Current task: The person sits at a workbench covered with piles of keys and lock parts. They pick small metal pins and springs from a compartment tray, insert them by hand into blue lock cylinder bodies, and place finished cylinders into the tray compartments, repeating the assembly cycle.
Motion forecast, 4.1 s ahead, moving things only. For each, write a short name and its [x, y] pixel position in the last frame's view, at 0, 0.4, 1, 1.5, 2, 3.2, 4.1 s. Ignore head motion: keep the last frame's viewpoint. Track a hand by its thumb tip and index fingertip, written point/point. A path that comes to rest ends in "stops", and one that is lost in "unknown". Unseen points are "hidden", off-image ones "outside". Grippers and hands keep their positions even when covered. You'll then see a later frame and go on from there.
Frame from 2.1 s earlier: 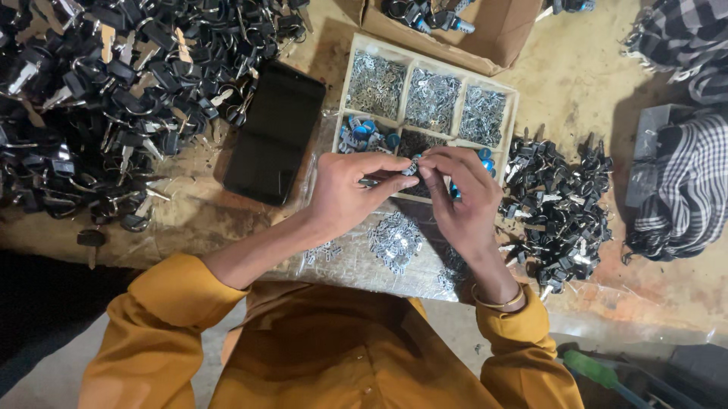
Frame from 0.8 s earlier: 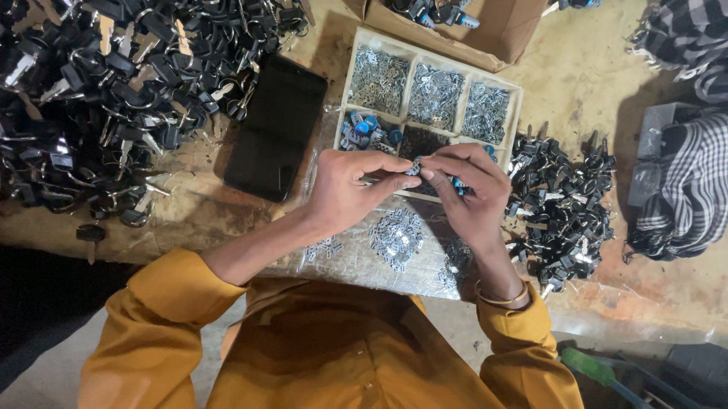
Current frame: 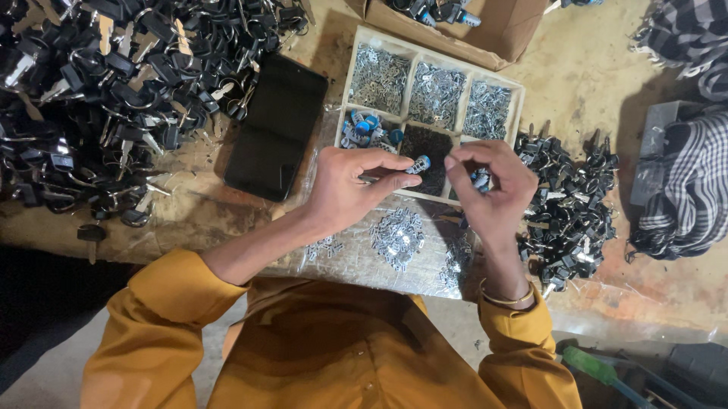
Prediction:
right hand: [446, 161]/[453, 152] [442, 159]/[442, 148] [434, 174]/[435, 165] [429, 175]/[427, 165] [430, 173]/[432, 163] [433, 168]/[434, 151] [427, 173]/[427, 166]

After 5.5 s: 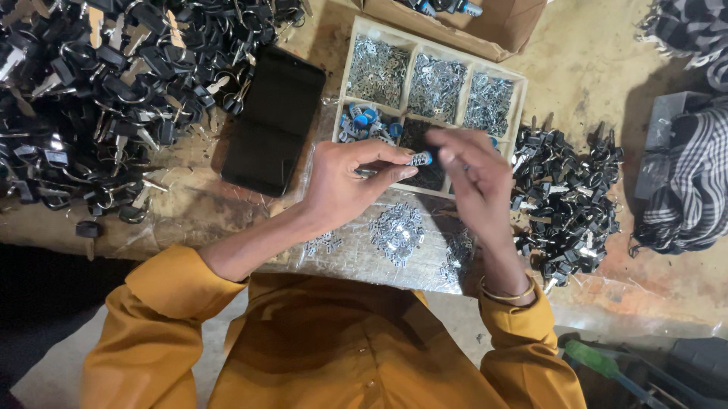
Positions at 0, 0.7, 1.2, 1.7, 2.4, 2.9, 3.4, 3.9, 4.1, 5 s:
blue-capped lock cylinder: [419, 159] [421, 158] [418, 160] [420, 158] [419, 159] [419, 162] [421, 167] [376, 263] [361, 289] [359, 292]
left hand: [405, 169]/[407, 156] [406, 169]/[407, 157] [408, 169]/[409, 158] [408, 168]/[405, 157] [407, 168]/[407, 156] [407, 171]/[407, 159] [410, 174]/[409, 164] [365, 272]/[361, 257] [351, 299]/[348, 283] [351, 302]/[351, 291]
right hand: [438, 153]/[432, 132] [439, 149]/[447, 144] [429, 160]/[425, 150] [437, 155]/[434, 142] [435, 159]/[435, 147] [457, 162]/[437, 129] [470, 228]/[477, 216] [403, 304]/[421, 292] [402, 315]/[408, 305] [366, 301]/[370, 289]

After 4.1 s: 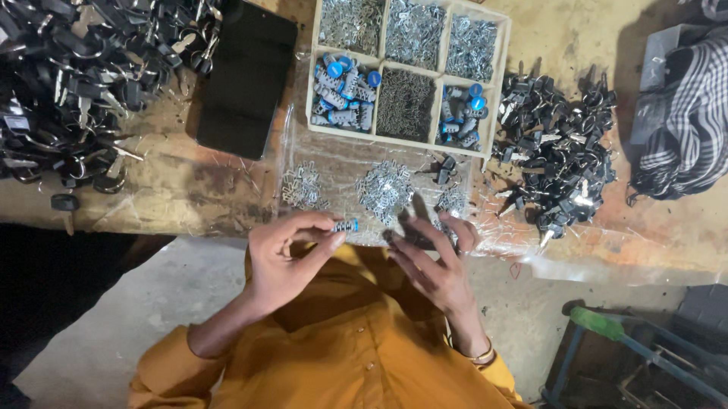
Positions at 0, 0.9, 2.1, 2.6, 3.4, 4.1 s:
blue-capped lock cylinder: [346, 226] [346, 234] [362, 237] [383, 258] [362, 237] [363, 235]
left hand: [336, 237]/[332, 220] [340, 246]/[338, 233] [357, 249]/[355, 230] [379, 265]/[380, 249] [358, 247]/[355, 227] [357, 249]/[357, 230]
right hand: [393, 258]/[398, 246] [355, 245]/[357, 231] [376, 245]/[395, 224] [419, 248]/[427, 235] [413, 258]/[412, 242] [372, 246]/[381, 237]

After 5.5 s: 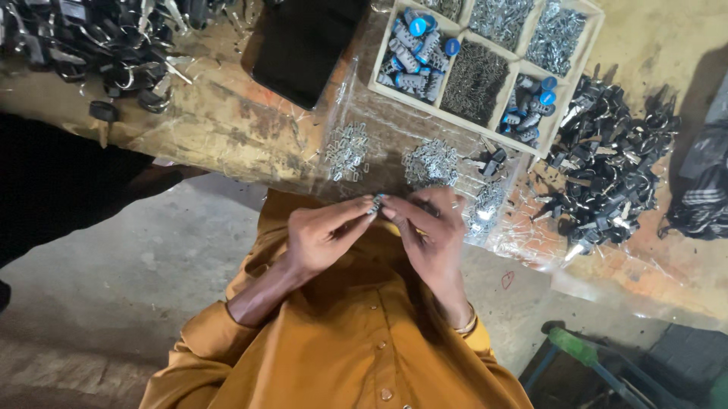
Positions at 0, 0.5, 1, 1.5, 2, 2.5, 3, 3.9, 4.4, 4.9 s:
blue-capped lock cylinder: [374, 206] [361, 197] [364, 197] [336, 192] [364, 205] [376, 215] [400, 237] [410, 238] hidden hidden
black-headed key set: [491, 160] [491, 160] [491, 160] [491, 160] [491, 160] [491, 160] [499, 165] [435, 237] hidden hidden
left hand: [370, 214]/[370, 196] [355, 209]/[353, 188] [353, 213]/[356, 196] [330, 208]/[326, 190] [359, 219]/[356, 199] [361, 228]/[366, 220] [392, 238]/[398, 228] [405, 245]/[402, 229] [407, 237]/[402, 217] [412, 235]/[412, 217]
right hand: [384, 209]/[386, 195] [379, 223]/[379, 214] [367, 215]/[372, 203] [369, 216]/[370, 210] [384, 220]/[384, 212] [371, 230]/[382, 204] [485, 178]/[503, 160] [430, 244]/[430, 230] unknown

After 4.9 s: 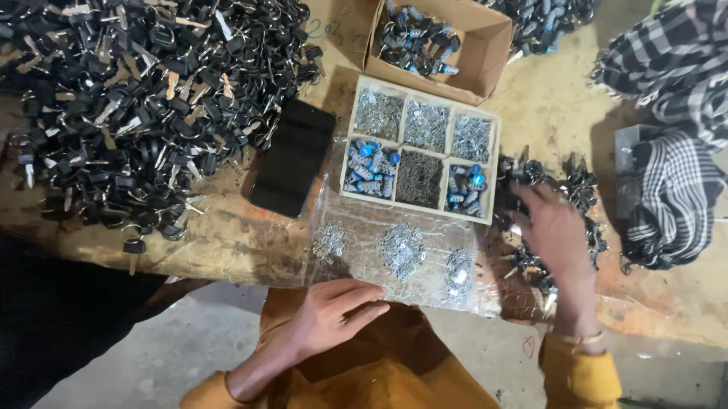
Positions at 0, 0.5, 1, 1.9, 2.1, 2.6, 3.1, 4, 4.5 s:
blue-capped lock cylinder: hidden hidden hidden [476, 177] [433, 175] [412, 179] [415, 168] [419, 162] [415, 168]
black-headed key set: hidden [551, 243] [507, 237] [468, 236] [460, 230] [454, 225] [448, 220] stops
left hand: [383, 309]/[379, 295] [396, 245]/[408, 232] [464, 192]/[475, 181] [462, 179]/[488, 172] [437, 188]/[443, 177] [409, 185]/[409, 170] [407, 177]/[410, 161] [410, 173]/[414, 157] [409, 179]/[410, 162]
right hand: [511, 213]/[515, 186] [562, 235]/[567, 229] [525, 239]/[528, 230] [464, 245]/[475, 234] [456, 239]/[464, 234] [440, 202]/[443, 191] [434, 173]/[434, 165] [430, 168]/[432, 156] [429, 172]/[426, 165]

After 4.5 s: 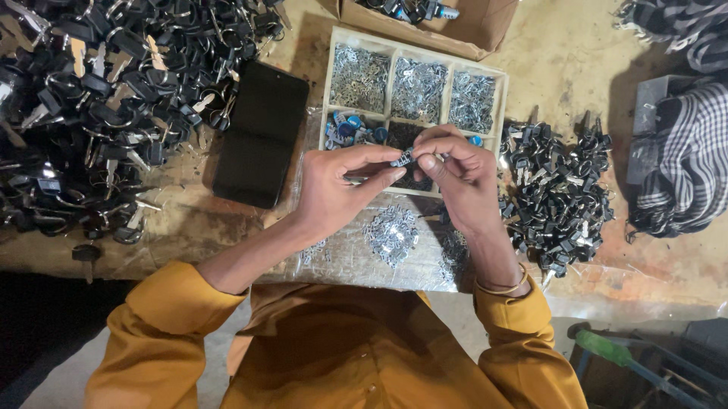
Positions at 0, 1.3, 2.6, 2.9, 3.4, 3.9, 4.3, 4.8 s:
right hand: [421, 161]/[416, 154] [416, 162]/[414, 152] [436, 154]/[437, 143] [436, 153]/[438, 143] [425, 163]/[422, 154] [412, 167]/[415, 157] stops

